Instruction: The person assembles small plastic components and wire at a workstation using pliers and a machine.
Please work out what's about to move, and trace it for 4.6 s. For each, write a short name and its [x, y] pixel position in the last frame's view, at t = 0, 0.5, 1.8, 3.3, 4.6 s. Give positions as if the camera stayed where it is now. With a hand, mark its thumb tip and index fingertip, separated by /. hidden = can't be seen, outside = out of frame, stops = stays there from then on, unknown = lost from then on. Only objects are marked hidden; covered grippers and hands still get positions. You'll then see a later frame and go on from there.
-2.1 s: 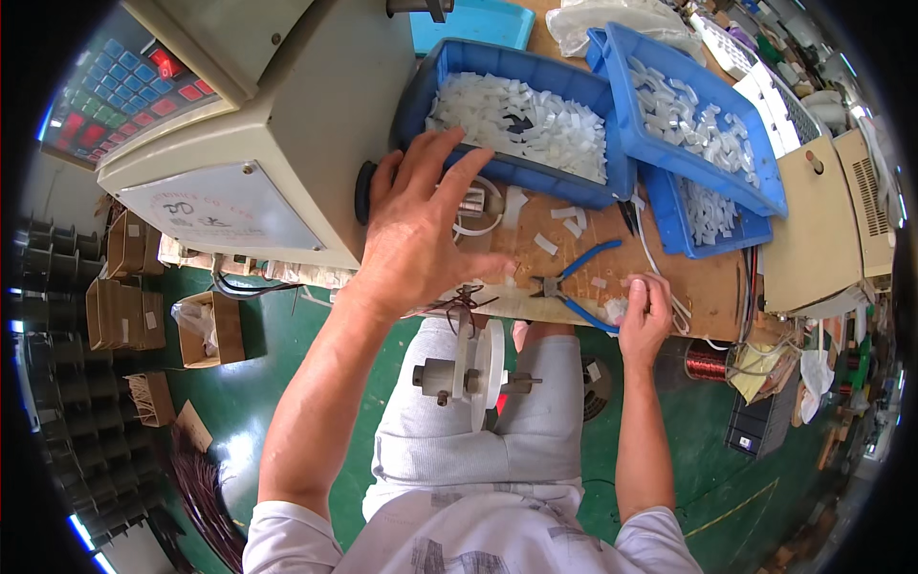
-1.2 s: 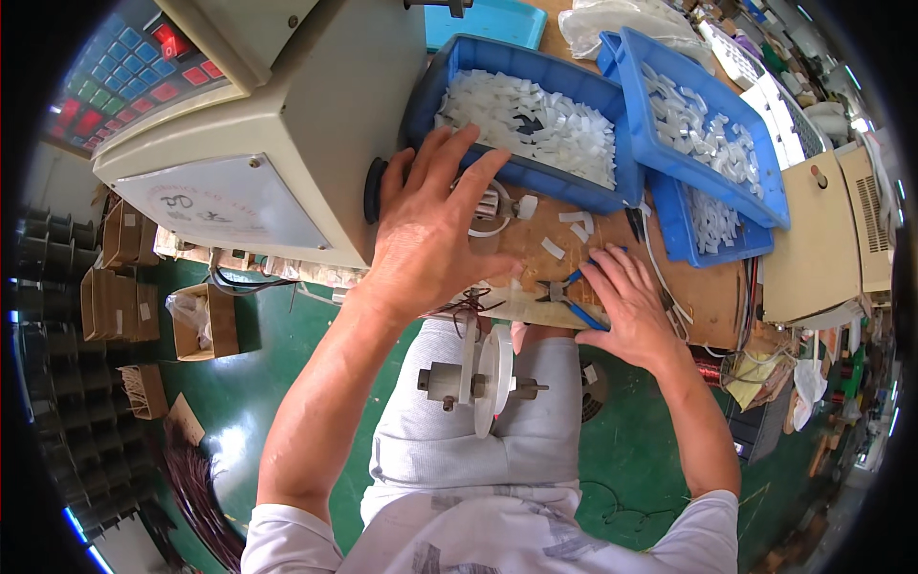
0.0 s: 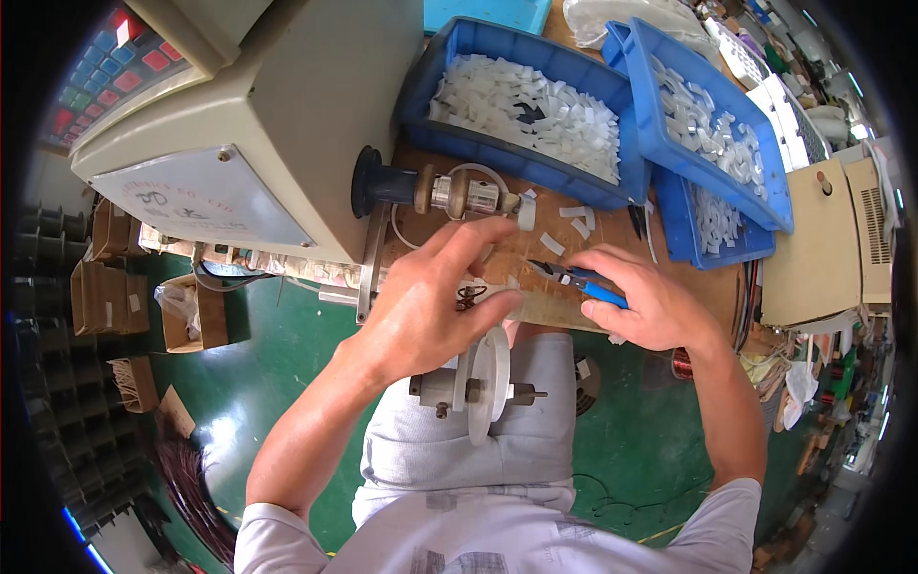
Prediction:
blue-handled cutting pliers: [577, 281] [570, 284] [610, 282] stops
small white plastic bobbin: [526, 212] [526, 212] [526, 212] [528, 209] [648, 442]
metal winding spindle chuck: [470, 195] [470, 195] [470, 195] [498, 205] [477, 200]
left hand: [498, 291]/[505, 229] [508, 286]/[526, 227] [496, 281]/[499, 256] [500, 157]/[470, 159] [589, 428]/[611, 395]
right hand: [587, 303]/[571, 260] [574, 305]/[571, 271] [519, 245]/[525, 243] [544, 221]/[545, 220] [622, 453]/[633, 425]

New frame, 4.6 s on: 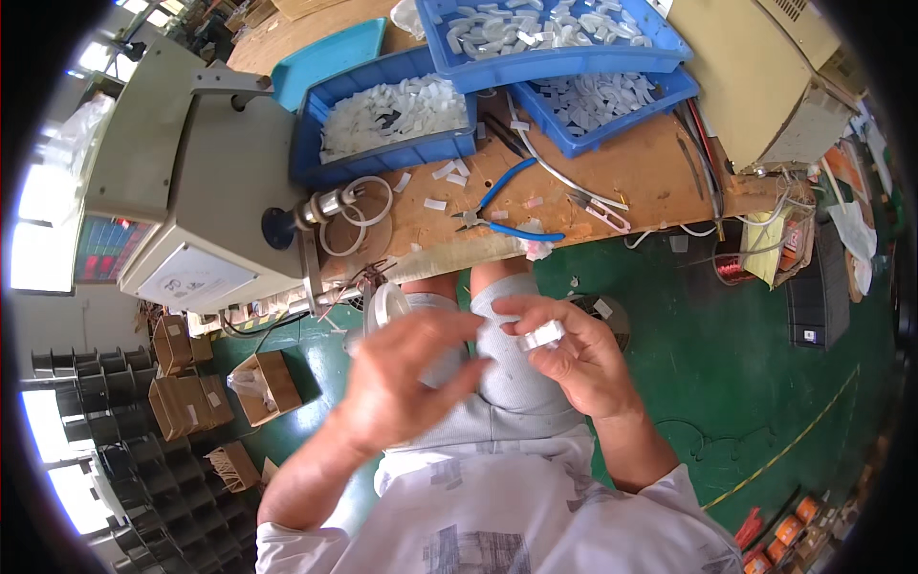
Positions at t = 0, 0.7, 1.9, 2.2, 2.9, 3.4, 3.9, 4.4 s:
small white plastic bobbin: [541, 336] [456, 397] [431, 339] [535, 66] hidden hidden hidden hidden
small white plastic bobbin: hidden hidden hidden hidden hidden hidden [391, 187] [410, 188]
metal winding spindle chuck: [327, 205] [327, 205] [327, 205] [353, 192] hidden hidden hidden hidden
left hand: [458, 334]/[450, 293] [437, 411]/[429, 386] [390, 373]/[388, 321] [343, 179]/[335, 163] [353, 162]/[353, 169] [351, 165]/[353, 176] [365, 199]/[361, 185] [376, 209]/[376, 186]
right hand: [535, 359]/[521, 323] [471, 407]/[457, 381] [451, 347]/[445, 319] [547, 68]/[549, 60] [393, 117]/[390, 111] [377, 117]/[379, 115] [394, 183]/[393, 182] [408, 189]/[406, 186]

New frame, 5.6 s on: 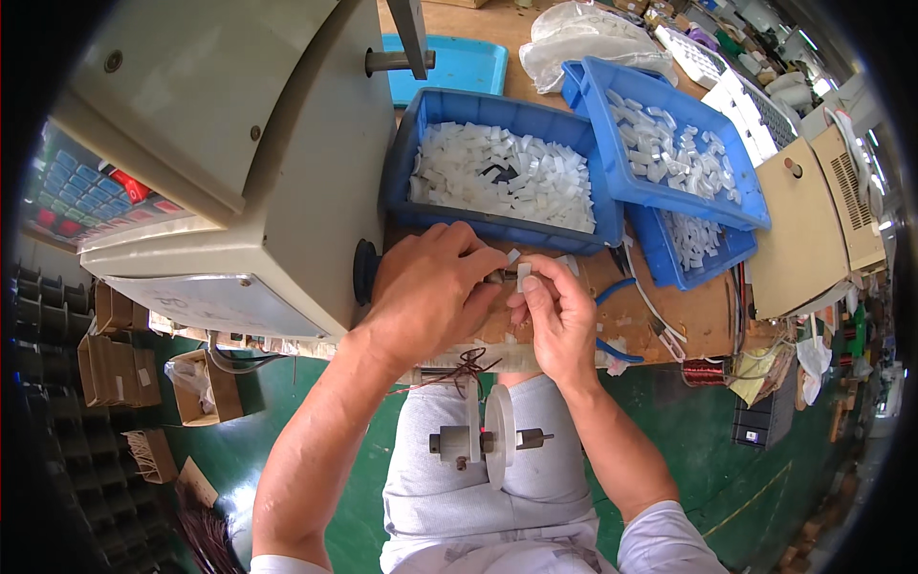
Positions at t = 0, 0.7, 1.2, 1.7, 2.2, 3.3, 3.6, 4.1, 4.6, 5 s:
metal winding spindle chuck: [498, 276] [508, 277] [502, 275] [495, 276] [496, 276] [465, 267] stops
left hand: [492, 292]/[497, 265] [490, 292]/[501, 265] [486, 293]/[497, 266] [485, 292]/[495, 263] [487, 292]/[498, 265] [467, 332]/[491, 286] [442, 361]/[467, 324] [423, 366]/[443, 337] [517, 366]/[509, 330] [522, 353]/[518, 334]
right hand: [525, 281]/[519, 263] [523, 280]/[517, 264] [513, 288]/[509, 265] [507, 293]/[508, 261] [507, 295]/[511, 255] [548, 374]/[540, 358] [517, 364]/[511, 349] [503, 350]/[507, 345] [527, 339]/[533, 339] [551, 317]/[548, 304]

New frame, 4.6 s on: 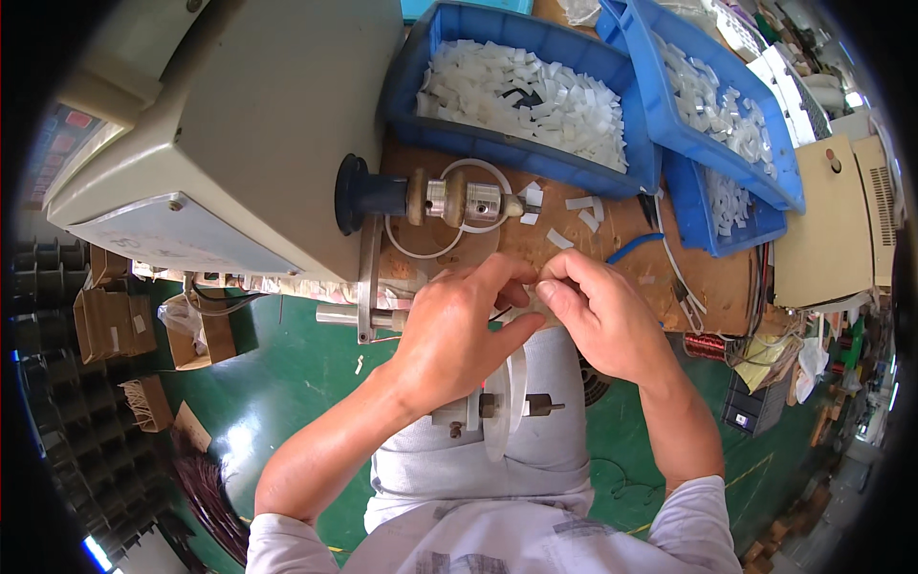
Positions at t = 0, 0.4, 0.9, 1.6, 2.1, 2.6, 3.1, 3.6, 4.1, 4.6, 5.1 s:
metal winding spindle chuck: [475, 201] [475, 201] [475, 201] [509, 206] [513, 207] [512, 208] [510, 204] [513, 203] [478, 198] [501, 200] [487, 203]
left hand: [530, 319]/[525, 276] [539, 305]/[535, 282] [542, 271]/[530, 282] [504, 243]/[511, 183] [511, 235]/[512, 185] [506, 237]/[510, 184] [493, 225]/[506, 173] [490, 174]/[494, 160] [482, 101]/[471, 107] [505, 119]/[494, 90] [513, 258]/[488, 134]
right hand: [546, 289]/[552, 289] [577, 267]/[575, 250] [548, 294]/[560, 259] [550, 211]/[556, 203] [543, 192]/[550, 182] [546, 176]/[549, 171] [540, 193]/[543, 192] [561, 237]/[541, 248] [587, 288]/[571, 287] [605, 308]/[594, 301] [615, 303]/[603, 296]

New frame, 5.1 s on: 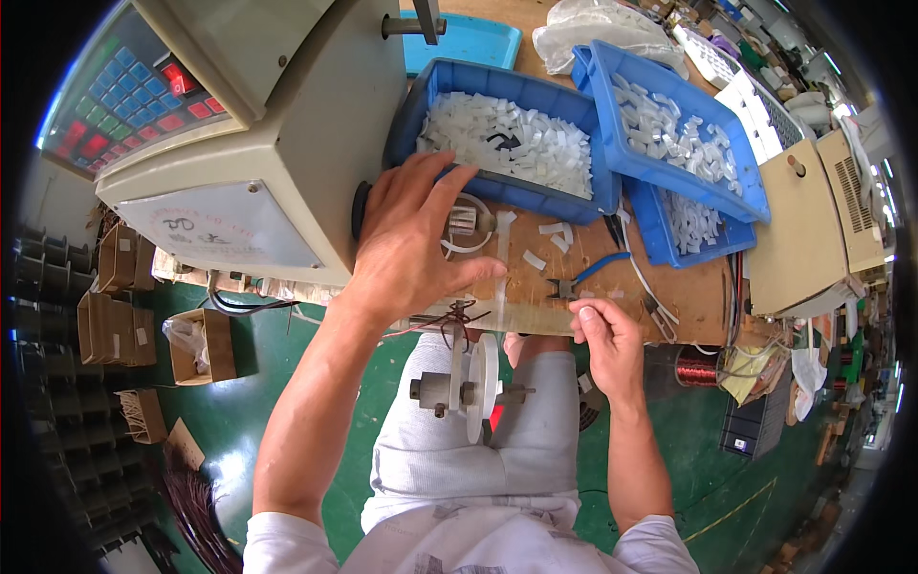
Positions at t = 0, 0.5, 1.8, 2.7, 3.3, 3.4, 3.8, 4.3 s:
blue-handled cutting pliers: [579, 287] [579, 287] [579, 287] [579, 287] [579, 287] [577, 291] [593, 268] [555, 286]
left hand: [488, 268]/[466, 169] [491, 285]/[472, 165] [496, 291]/[474, 167] [493, 290]/[475, 167] [495, 252]/[475, 170] [490, 223]/[470, 174] [473, 149]/[455, 143] [489, 305]/[496, 247]
right hand: [582, 310]/[571, 307] [595, 309]/[587, 302] [604, 286]/[604, 280] [603, 287]/[603, 282] [592, 318]/[594, 263] [593, 318]/[590, 267] [597, 293]/[599, 265] [562, 307]/[549, 273]

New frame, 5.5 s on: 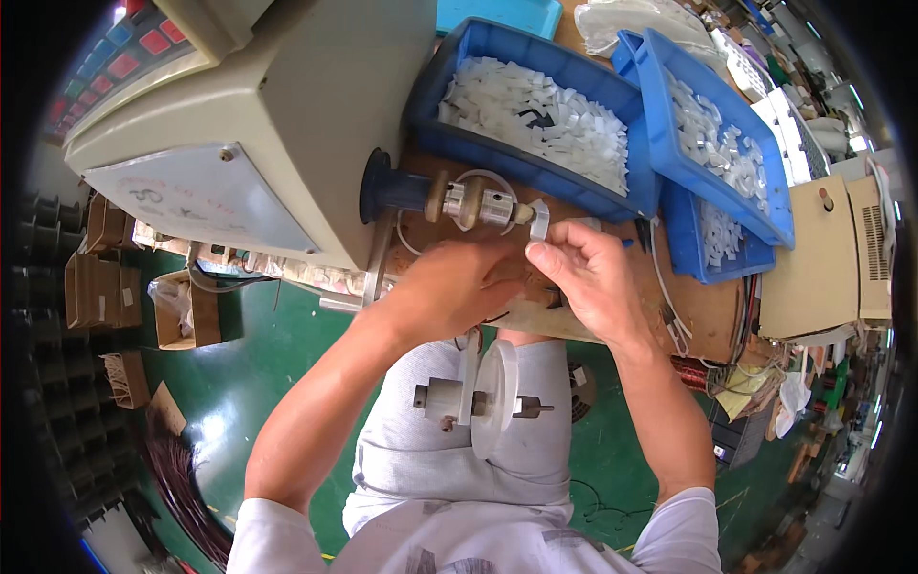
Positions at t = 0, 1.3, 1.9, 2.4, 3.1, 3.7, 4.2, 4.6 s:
small white plastic bobbin: [539, 221] [544, 217] [542, 217] [545, 221] [556, 214] [663, 430] [662, 501] [602, 500]
metal winding spindle chuck: [485, 205] [505, 211] [506, 215] [499, 219] [513, 220] [490, 205] stops
left hand: [510, 290]/[521, 263] [510, 159]/[481, 164] [514, 158]/[481, 163] [512, 157]/[479, 162] [510, 142]/[477, 156] [510, 153]/[498, 140] [597, 484]/[616, 462] [561, 489]/[570, 479]
right hand: [528, 249]/[530, 253] [560, 236]/[559, 230] [540, 234]/[539, 205] [549, 233]/[514, 213] [600, 184]/[541, 229] [641, 444]/[639, 400] [621, 500]/[632, 467] [582, 492]/[595, 473]

